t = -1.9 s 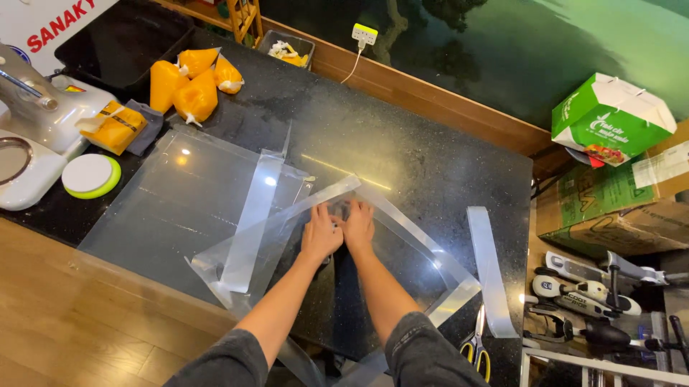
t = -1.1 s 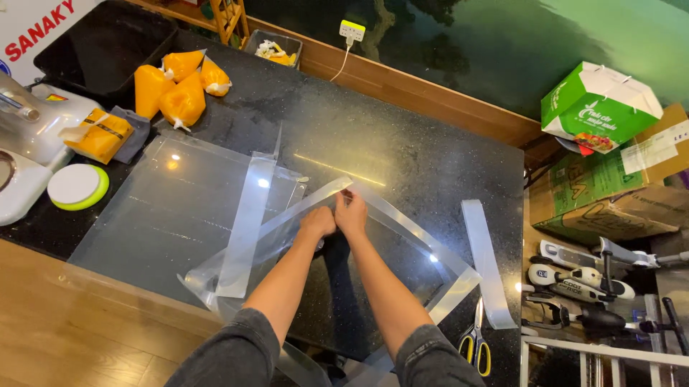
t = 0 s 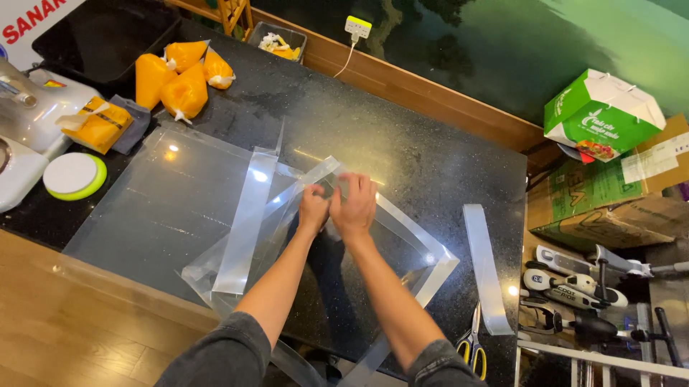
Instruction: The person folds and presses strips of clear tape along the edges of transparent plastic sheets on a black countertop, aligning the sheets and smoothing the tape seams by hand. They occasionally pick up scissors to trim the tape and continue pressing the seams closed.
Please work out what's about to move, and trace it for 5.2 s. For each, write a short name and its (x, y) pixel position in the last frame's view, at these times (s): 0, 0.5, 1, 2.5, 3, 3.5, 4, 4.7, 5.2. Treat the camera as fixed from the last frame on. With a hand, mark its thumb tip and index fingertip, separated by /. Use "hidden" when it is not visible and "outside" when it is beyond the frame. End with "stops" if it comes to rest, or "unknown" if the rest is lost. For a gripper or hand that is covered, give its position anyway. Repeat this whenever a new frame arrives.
crumpled clear protective film: (328, 210) (332, 206) (332, 206) (331, 186) (329, 191) (325, 198) (325, 200) stops
left hand: (333, 196)/(321, 199) (322, 173)/(326, 171) (318, 179)/(318, 165) (324, 171)/(323, 173) (322, 168)/(326, 169) (316, 165)/(321, 174) (317, 167)/(322, 176) (320, 170)/(323, 180) (318, 173)/(324, 169)
right hand: (338, 188)/(343, 176) (334, 181)/(337, 159) (331, 171)/(332, 158) (332, 170)/(332, 167) stops

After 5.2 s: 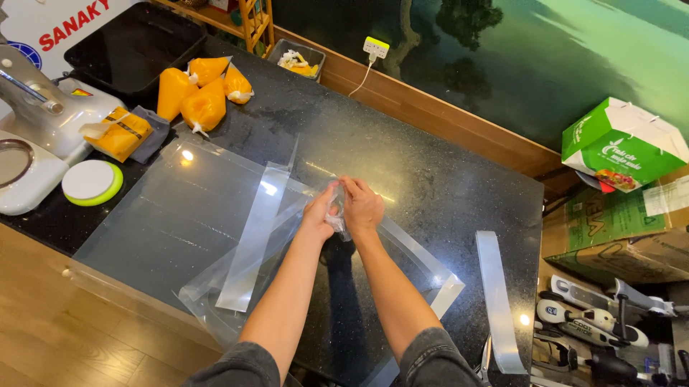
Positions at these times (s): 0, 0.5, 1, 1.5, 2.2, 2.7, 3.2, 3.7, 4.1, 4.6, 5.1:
clear plastic box with folded edges: (325, 288) (325, 287) (336, 288) (341, 292) (341, 292) (341, 292) (337, 278) (369, 270) (394, 260) (403, 269) (404, 274)
crumpled clear protective film: (336, 217) (336, 218) (339, 230) (372, 247) (366, 271) hidden hidden hidden hidden (322, 260) (323, 259)
left hand: (330, 185)/(336, 182) (329, 186)/(330, 193) (326, 213)/(328, 213) (366, 254)/(363, 238) (375, 290)/(373, 266) (384, 289)/(389, 269) (275, 230)/(256, 206) (311, 298)/(273, 265) (309, 269)/(271, 246) (292, 255)/(286, 235) (293, 258)/(286, 239)
right hand: (344, 185)/(342, 180) (343, 184)/(341, 180) (361, 201)/(362, 191) (388, 240)/(374, 230) (366, 252)/(360, 252) (387, 253)/(363, 261) (416, 285)/(425, 306) (411, 219)/(427, 212) (323, 225)/(318, 239) (297, 238)/(298, 250) (295, 244)/(302, 250)

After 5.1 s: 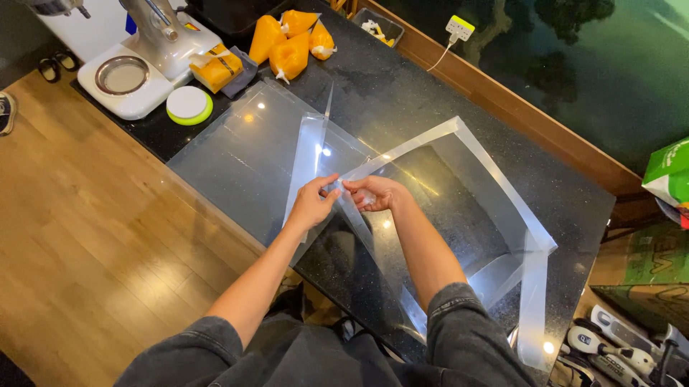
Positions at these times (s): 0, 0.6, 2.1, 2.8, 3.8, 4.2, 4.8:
clear plastic box with folded edges: (444, 226) (441, 221) (448, 224) (453, 228) (437, 201) (433, 213) (426, 219)
crumpled clear protective film: hidden hidden hidden hidden (350, 191) (363, 189) (384, 186)
left hand: (339, 192)/(336, 174) (339, 193)/(336, 175) (341, 193)/(338, 179) (340, 193)/(336, 179) (332, 201)/(324, 192) (346, 202)/(357, 178) (399, 182)/(375, 160)
right hand: (343, 181)/(348, 187) (343, 181)/(347, 185) (350, 186)/(348, 183) (372, 175)/(369, 178) (367, 169)/(365, 169) (366, 171)/(370, 169) (363, 203)/(360, 192)

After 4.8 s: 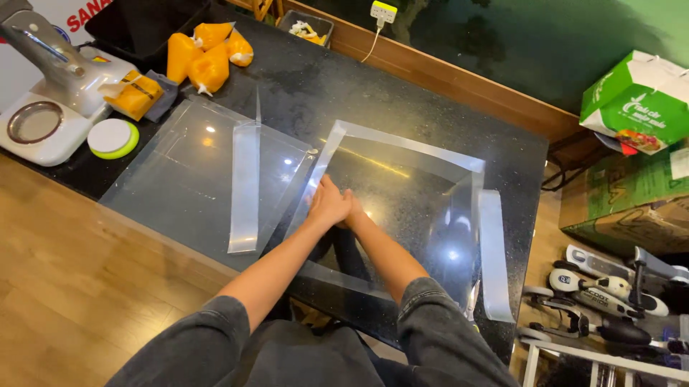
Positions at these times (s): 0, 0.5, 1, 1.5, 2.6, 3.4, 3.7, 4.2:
clear plastic box with folded edges: (390, 220) (367, 227) (358, 253) (349, 264) (354, 258) (347, 261) stops
crumpled clear protective film: (340, 199) (358, 193) (346, 213) (334, 232) (328, 240) stops
left hand: (353, 192)/(327, 175) (334, 199)/(304, 179) (343, 185)/(327, 166) (335, 186)/(331, 177) (340, 173)/(340, 169) (343, 178)/(331, 166) (335, 167)/(338, 160) (336, 166)/(338, 164)
right hand: (330, 215)/(324, 204) (368, 184)/(362, 162) (337, 222)/(335, 221) (341, 209)/(342, 195) (343, 173)/(345, 168) (335, 194)/(337, 189) (333, 192)/(336, 189) (339, 191)/(340, 189)

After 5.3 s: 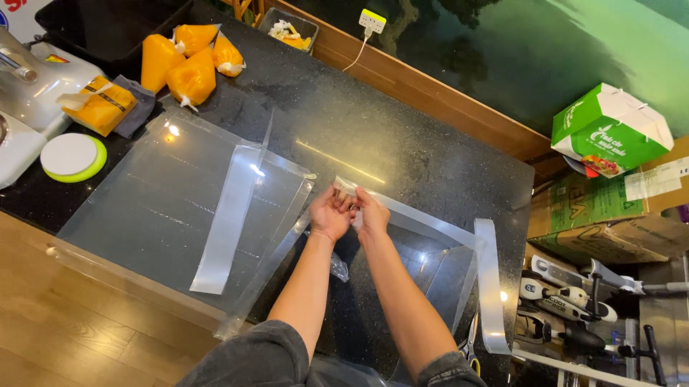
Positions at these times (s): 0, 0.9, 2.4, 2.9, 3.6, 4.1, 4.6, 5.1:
clear plastic box with folded edges: (353, 288) (364, 285) (375, 283) stops
left hand: (328, 184)/(332, 195) (335, 188)/(338, 199) (345, 189)/(344, 187) (345, 192)/(345, 188) (343, 196)/(343, 187) (348, 196)/(349, 189) (354, 195)/(352, 197) (363, 205)/(359, 202)
right hand: (359, 188)/(357, 195) (365, 186)/(366, 200) (367, 187)/(364, 193) (366, 186)/(364, 193) (364, 187)/(363, 191) (367, 186)/(366, 189) stops

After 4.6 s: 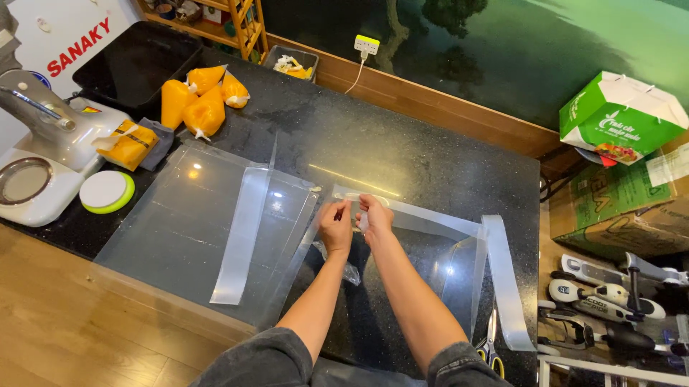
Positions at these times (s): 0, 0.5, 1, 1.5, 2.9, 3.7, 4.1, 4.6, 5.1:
clear plastic box with folded edges: (377, 286) (378, 284) (379, 280) (375, 274) (371, 273) (364, 280) (366, 278) stops
left hand: (348, 202)/(346, 204) (356, 210)/(352, 208) (359, 221)/(357, 217) (344, 221)/(335, 195) (361, 238)/(359, 225) (380, 237)/(382, 234) (382, 259)/(381, 254) (387, 235)/(382, 233) (402, 253)/(403, 237)
right hand: (363, 194)/(362, 198) (364, 196)/(366, 198) (360, 201)/(365, 204) (359, 206)/(367, 213) (360, 255)/(371, 252) (402, 226)/(413, 233) (427, 233)/(423, 239) (418, 241)/(413, 248) (415, 243)/(435, 246)

